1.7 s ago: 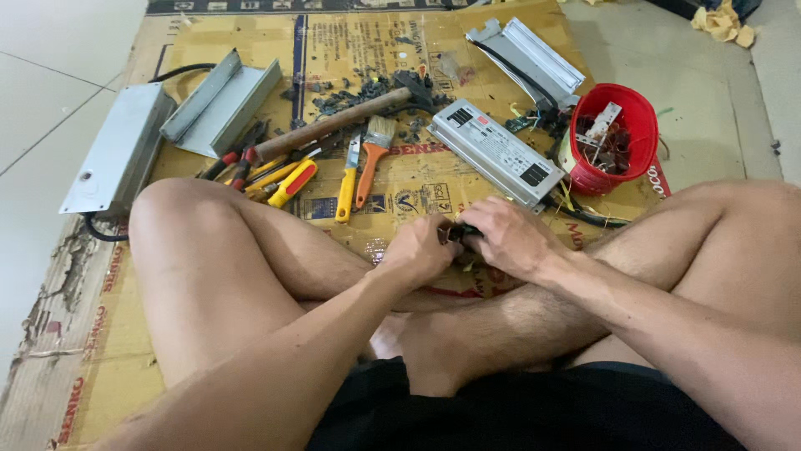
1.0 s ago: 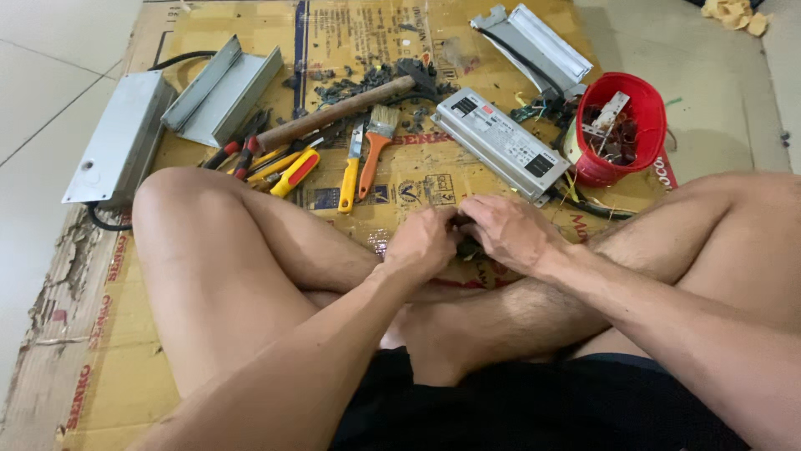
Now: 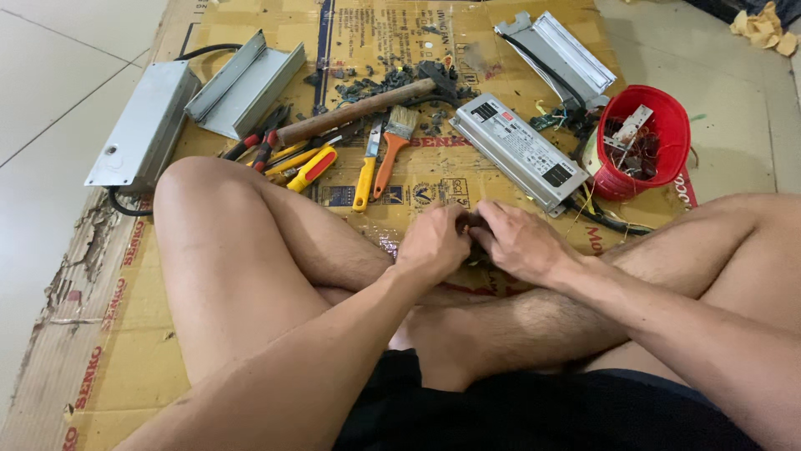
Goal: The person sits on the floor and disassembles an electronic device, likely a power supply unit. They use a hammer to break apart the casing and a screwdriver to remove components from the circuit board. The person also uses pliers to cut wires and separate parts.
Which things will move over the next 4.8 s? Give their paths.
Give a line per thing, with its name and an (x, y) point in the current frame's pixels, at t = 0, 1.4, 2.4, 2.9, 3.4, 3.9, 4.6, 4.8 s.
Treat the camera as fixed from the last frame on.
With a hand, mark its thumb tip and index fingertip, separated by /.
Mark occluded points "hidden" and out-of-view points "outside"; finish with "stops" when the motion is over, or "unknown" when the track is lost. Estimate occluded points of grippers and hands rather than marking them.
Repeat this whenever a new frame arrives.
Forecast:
silver labelled power supply: (519, 150) (519, 150) (519, 150) (519, 150) (519, 150) (518, 144) (508, 173) (494, 176)
orange-handled paintbrush: (392, 147) (392, 147) (392, 147) (392, 147) (392, 147) (392, 147) (400, 173) (400, 177)
left hand: (463, 237)/(468, 223) (448, 228)/(448, 218) (457, 225)/(450, 219) (456, 230)/(439, 223) (454, 236)/(447, 217) (453, 233)/(438, 228) (454, 232)/(444, 229) (454, 235)/(445, 230)
right hand: (475, 238)/(484, 231) (465, 236)/(482, 222) (472, 238)/(486, 217) (471, 237)/(485, 217) (468, 239)/(484, 221) (508, 182)/(533, 152) (531, 216)/(536, 165) (520, 221)/(523, 170)

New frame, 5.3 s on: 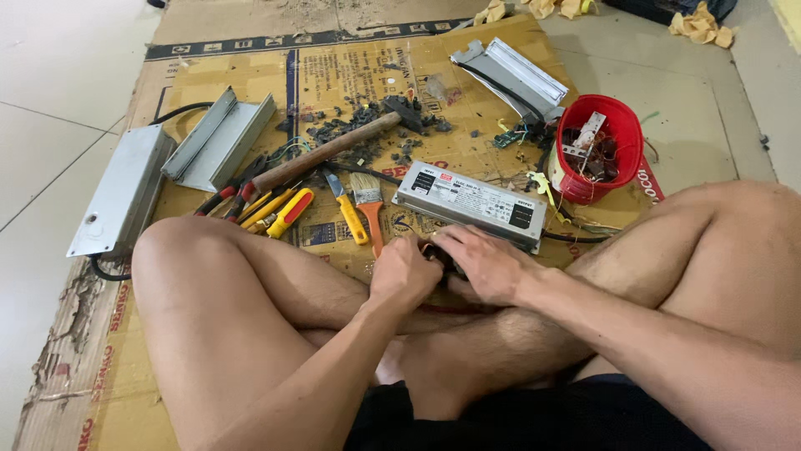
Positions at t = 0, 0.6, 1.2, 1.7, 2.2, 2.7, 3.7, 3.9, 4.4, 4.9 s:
yellow-handled knife: (345, 207) (345, 207) (345, 207) (345, 207) (344, 207) (351, 191) (350, 206) stops
yellow and red screwdriver: (290, 213) (290, 213) (290, 213) (290, 213) (290, 213) (290, 213) (322, 227) (324, 229) (322, 231) (319, 232)
left hand: (431, 259)/(424, 260) (440, 254)/(431, 249) (437, 260)/(432, 251) (434, 236)/(427, 237) (350, 223)/(347, 222) (331, 211)/(324, 213) (321, 217)/(289, 205) (328, 222)/(310, 211) (337, 229)/(325, 231) (402, 267)/(399, 258)
right hand: (447, 280)/(441, 251) (450, 261)/(448, 240) (462, 253)/(452, 241) (443, 274)/(442, 246) (428, 268)/(436, 252) (437, 261)/(439, 252) (436, 265)/(432, 255) (438, 263)/(434, 254) (441, 255)/(437, 253) (445, 256)/(435, 252)

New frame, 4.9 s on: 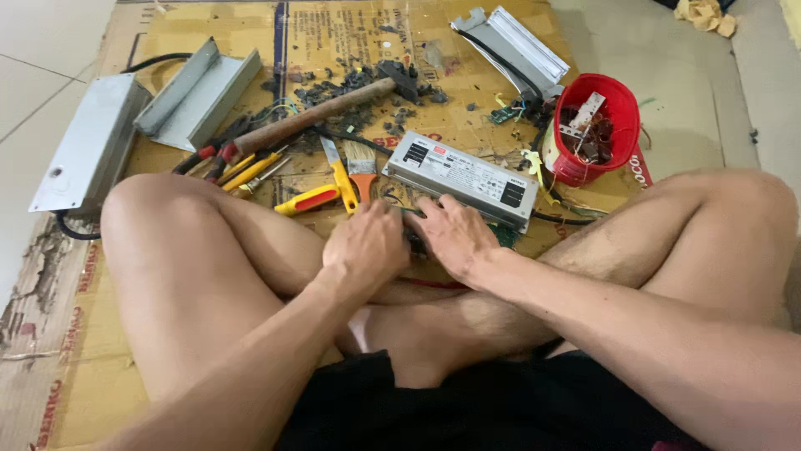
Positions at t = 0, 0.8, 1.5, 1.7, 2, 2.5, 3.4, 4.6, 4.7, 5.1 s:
green circuit board: (441, 231) (446, 228) (442, 228) (451, 218) (471, 166) (487, 175) (475, 161) (499, 164) (499, 166) (491, 177)
red and black pliers: (218, 150) (218, 150) (218, 150) (227, 144) (229, 140) (221, 142) (371, 154) (401, 215) stops
left hand: (393, 238)/(390, 228) (403, 246)/(388, 237) (307, 163)/(292, 169) (264, 169)/(224, 158) (261, 172)/(224, 162) (245, 168)/(207, 149) (376, 182)/(364, 185) (452, 143)/(453, 145) (448, 146)/(453, 150) (452, 159)/(448, 166)
right hand: (437, 229)/(427, 225) (421, 226)/(421, 226) (429, 232)/(427, 227) (442, 202)/(423, 195) (474, 139)/(458, 134) (461, 162)/(458, 141) (457, 167)/(478, 147) (462, 180)/(466, 159) (466, 170)/(468, 155) (505, 116)/(509, 114)

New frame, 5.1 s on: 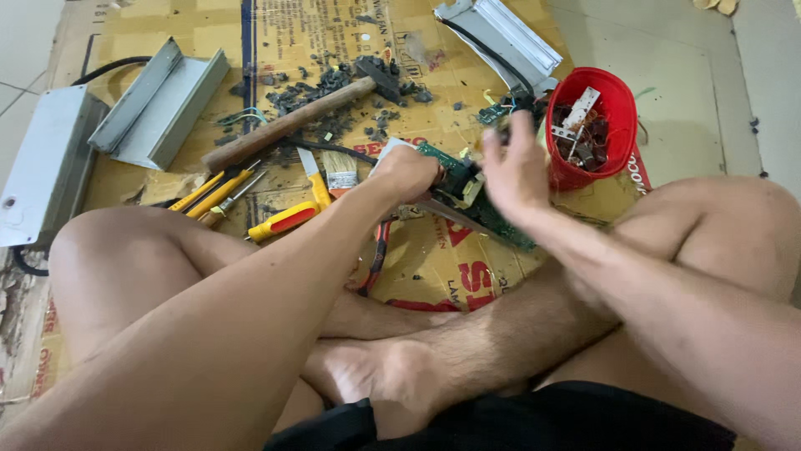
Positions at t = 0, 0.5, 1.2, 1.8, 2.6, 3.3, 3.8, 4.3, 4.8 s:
green circuit board: (476, 194) (464, 187) (468, 214) (461, 215) (469, 219) (468, 218) (467, 197) (471, 192) (471, 203)
red and black pliers: (378, 246) (375, 246) (366, 201) (385, 210) (390, 222) (373, 219) (406, 227) (392, 248) (393, 245)
left hand: (433, 177)/(430, 182) (395, 185)/(390, 190) (370, 217)/(350, 202) (375, 216)/(371, 215) (379, 227)/(380, 237) (378, 232)/(370, 234) (404, 240)/(395, 237) (414, 250)/(409, 255) (408, 262)/(408, 257)
right hand: (488, 134)/(492, 131) (436, 201)/(445, 167) (445, 177)/(458, 186) (436, 215)/(438, 188) (449, 222)/(447, 191) (450, 220)/(445, 191) (456, 219)/(469, 177) (466, 209)/(473, 173) (449, 193)/(433, 155)

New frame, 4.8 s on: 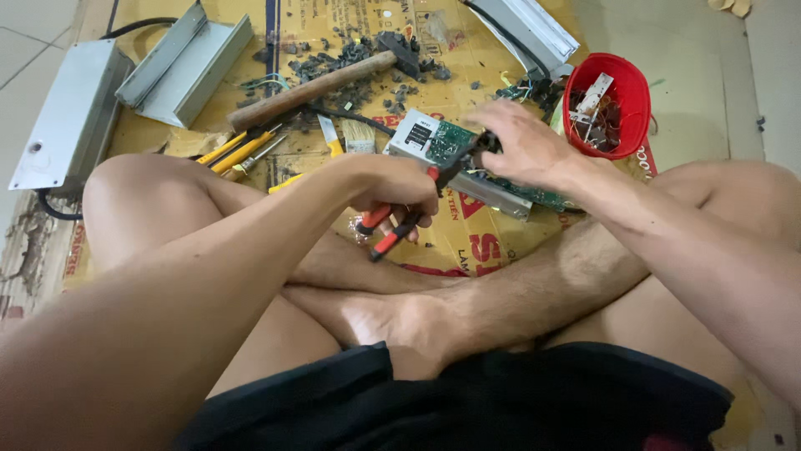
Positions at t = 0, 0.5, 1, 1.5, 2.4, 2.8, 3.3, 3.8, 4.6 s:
red and black pliers: (419, 198) (397, 197) (412, 196) (410, 174) (412, 168) (412, 166) (411, 169) (442, 189) (459, 224)
left hand: (432, 215)/(431, 213) (406, 221)/(397, 229) (422, 206)/(408, 208) (407, 177)/(403, 175) (423, 175)/(416, 184) (413, 159)/(408, 163) (417, 165)/(412, 166) (439, 201)/(431, 210) (484, 183)/(484, 202)
right hand: (473, 154)/(460, 118) (537, 110)/(517, 110) (606, 95)/(619, 101) (478, 161)/(486, 156) (480, 136)/(496, 164) (479, 140)/(500, 166) (479, 141)/(494, 170) (491, 200)/(502, 143) (495, 197)/(514, 155)

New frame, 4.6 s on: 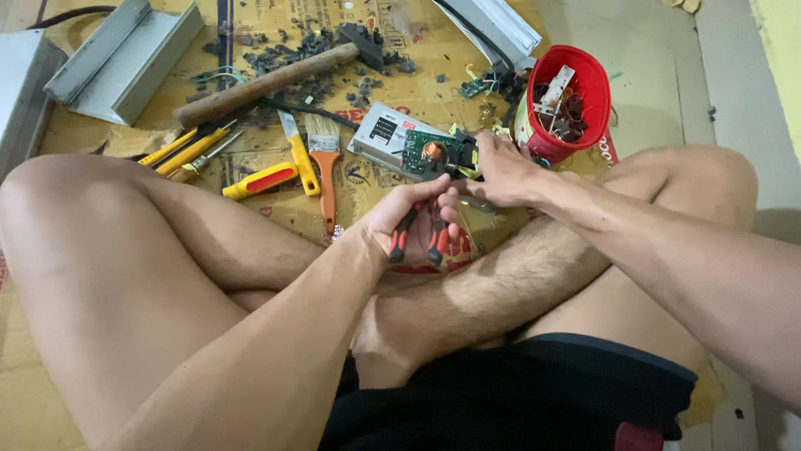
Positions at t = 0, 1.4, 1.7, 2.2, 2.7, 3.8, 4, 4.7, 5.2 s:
green circuit board: (466, 159) (470, 158) (467, 164) (466, 157) (472, 168) (469, 155) (467, 158) (460, 169) (461, 178)
red and black pliers: (425, 219) (382, 186) (383, 182) (438, 217) (462, 190) (412, 195) (402, 208) (374, 174) (372, 183)
left hand: (449, 176)/(450, 196) (404, 181)/(395, 171) (401, 175)/(390, 166) (458, 205)/(442, 197) (477, 154)/(458, 166) (423, 155)/(438, 190) (430, 208)/(430, 211) (367, 183)/(357, 182) (372, 186)/(363, 195)
right hand: (462, 191)/(480, 148) (452, 200)/(482, 158) (457, 205)/(485, 169) (466, 204)/(483, 171) (467, 195)/(483, 166) (464, 202)/(484, 163) (467, 200)/(481, 160) (428, 164)/(432, 149) (426, 145)/(439, 137)

